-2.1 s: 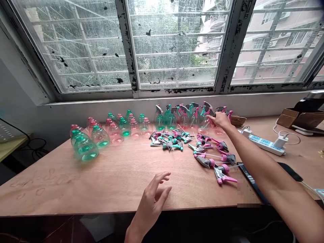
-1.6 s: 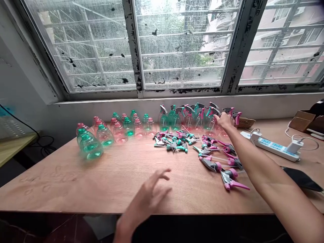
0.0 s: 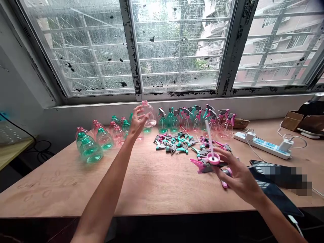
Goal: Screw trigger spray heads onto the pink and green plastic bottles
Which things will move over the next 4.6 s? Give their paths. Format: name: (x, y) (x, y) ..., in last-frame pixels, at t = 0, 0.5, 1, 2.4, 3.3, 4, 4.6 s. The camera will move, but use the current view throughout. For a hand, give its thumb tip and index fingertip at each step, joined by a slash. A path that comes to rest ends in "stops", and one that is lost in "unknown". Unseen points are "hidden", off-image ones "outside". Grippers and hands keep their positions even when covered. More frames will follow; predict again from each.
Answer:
clear pink plastic bottle: (147, 115) (164, 175) (167, 181) (177, 176) (181, 175) (179, 180) (179, 179)
pink and grey trigger spray head: (211, 163) (239, 180) (226, 185) (207, 185) (210, 184) stops
left hand: (149, 114)/(146, 109) (171, 183)/(164, 165) (171, 188)/(166, 170) (177, 187)/(161, 161) (176, 186)/(166, 163) (179, 194)/(161, 163) (179, 194)/(161, 163)
right hand: (211, 165)/(209, 152) (235, 173)/(229, 166) (221, 178)/(215, 176) (194, 189)/(196, 181) (198, 183)/(200, 178) (199, 185)/(199, 180) (199, 186)/(199, 181)

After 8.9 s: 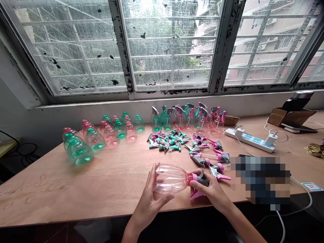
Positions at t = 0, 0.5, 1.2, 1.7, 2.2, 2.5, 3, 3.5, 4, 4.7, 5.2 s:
left hand: (170, 191)/(158, 163) (170, 193)/(157, 163) (170, 192)/(154, 163) (171, 193)/(151, 162) (173, 195)/(155, 162) stops

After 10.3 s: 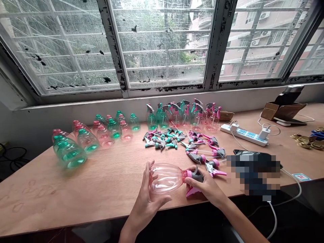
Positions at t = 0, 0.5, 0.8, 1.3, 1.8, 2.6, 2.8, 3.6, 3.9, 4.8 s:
clear pink plastic bottle: (167, 177) (167, 177) (168, 176) (167, 179) (167, 178) (169, 180) (169, 181) (168, 200) (164, 175) (186, 125)
pink and grey trigger spray head: (195, 178) (195, 178) (195, 178) (196, 179) (196, 180) (201, 185) (201, 189) (201, 194) (198, 163) (187, 114)
left hand: (166, 192)/(149, 161) (166, 189)/(151, 161) (165, 189)/(150, 162) (166, 191)/(150, 162) (164, 189)/(152, 162) (164, 204)/(155, 179) (155, 194)/(154, 181) (167, 222)/(154, 182) (164, 200)/(140, 167) (164, 192)/(154, 165)
right hand: (184, 179)/(187, 175) (184, 179)/(186, 174) (185, 177)/(187, 175) (185, 179)/(186, 177) (185, 179)/(186, 178) (189, 187)/(189, 182) (189, 186)/(189, 192) (190, 193)/(192, 206) (195, 167)/(193, 161) (186, 117)/(188, 114)

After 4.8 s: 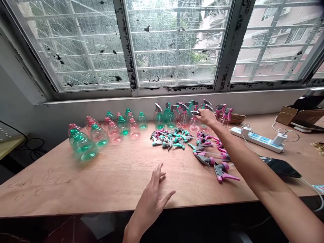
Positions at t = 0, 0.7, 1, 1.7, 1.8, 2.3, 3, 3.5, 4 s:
clear pink plastic bottle: (134, 129) (134, 129) (134, 129) (134, 127) (134, 127) (138, 120) (168, 170) (178, 180) (180, 178)
pink and grey trigger spray head: hidden hidden hidden hidden hidden (161, 132) (211, 98) (237, 150) (213, 173)
left hand: (172, 190)/(163, 162) (172, 188)/(164, 163) (168, 183)/(161, 160) (137, 125)/(133, 121) (139, 126)/(134, 122) (142, 121)/(136, 116) (176, 182)/(164, 159) (184, 194)/(175, 166) (175, 181)/(165, 158)
right hand: (195, 117)/(197, 114) (196, 112)/(200, 108) (186, 118)/(187, 111) (169, 137)/(168, 133) (167, 135)/(166, 131) (158, 135)/(157, 131) (211, 113)/(211, 103) (228, 159)/(235, 148) (201, 177)/(201, 168)

